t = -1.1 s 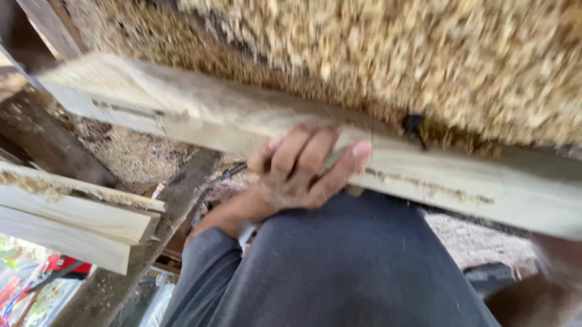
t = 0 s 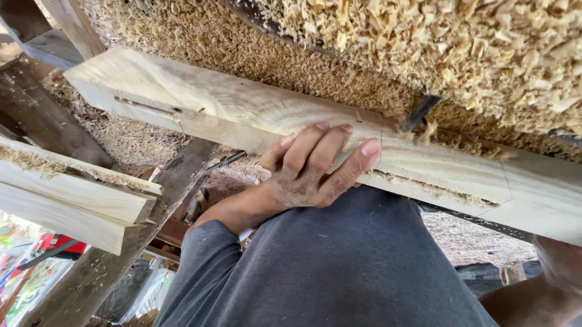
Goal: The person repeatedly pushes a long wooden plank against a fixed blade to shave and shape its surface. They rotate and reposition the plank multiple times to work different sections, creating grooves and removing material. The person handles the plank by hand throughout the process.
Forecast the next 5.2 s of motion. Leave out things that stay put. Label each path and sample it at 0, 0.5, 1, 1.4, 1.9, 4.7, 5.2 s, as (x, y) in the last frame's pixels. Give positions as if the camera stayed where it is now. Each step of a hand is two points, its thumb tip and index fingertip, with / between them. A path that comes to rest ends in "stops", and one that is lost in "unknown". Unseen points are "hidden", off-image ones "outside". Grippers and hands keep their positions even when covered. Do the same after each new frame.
long pale wooden plank with slots: (382, 159) (387, 139) (378, 152) (378, 156) (383, 142) (358, 131) (319, 133)
left hand: (366, 155)/(378, 144) (367, 142)/(373, 133) (310, 141)/(316, 127) (318, 137)/(326, 127) (330, 125)/(333, 110) (319, 110)/(300, 93) (307, 60)/(304, 56)

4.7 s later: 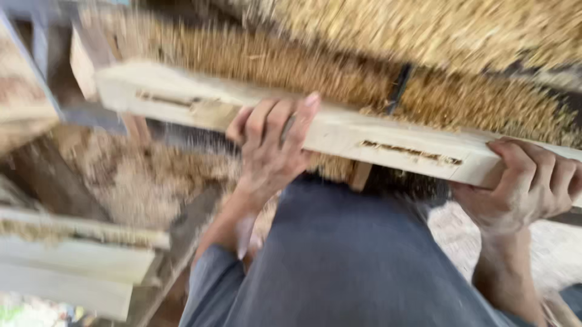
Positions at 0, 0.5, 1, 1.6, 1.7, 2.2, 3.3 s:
long pale wooden plank with slots: (355, 134) (326, 128) (339, 100) (322, 99) (315, 104) (306, 93) (372, 102)
left hand: (321, 119)/(309, 96) (309, 78)/(311, 63) (300, 76)/(302, 58) (297, 90)/(277, 64) (279, 86)/(278, 56) (296, 104)/(260, 60) (350, 102)/(348, 58)

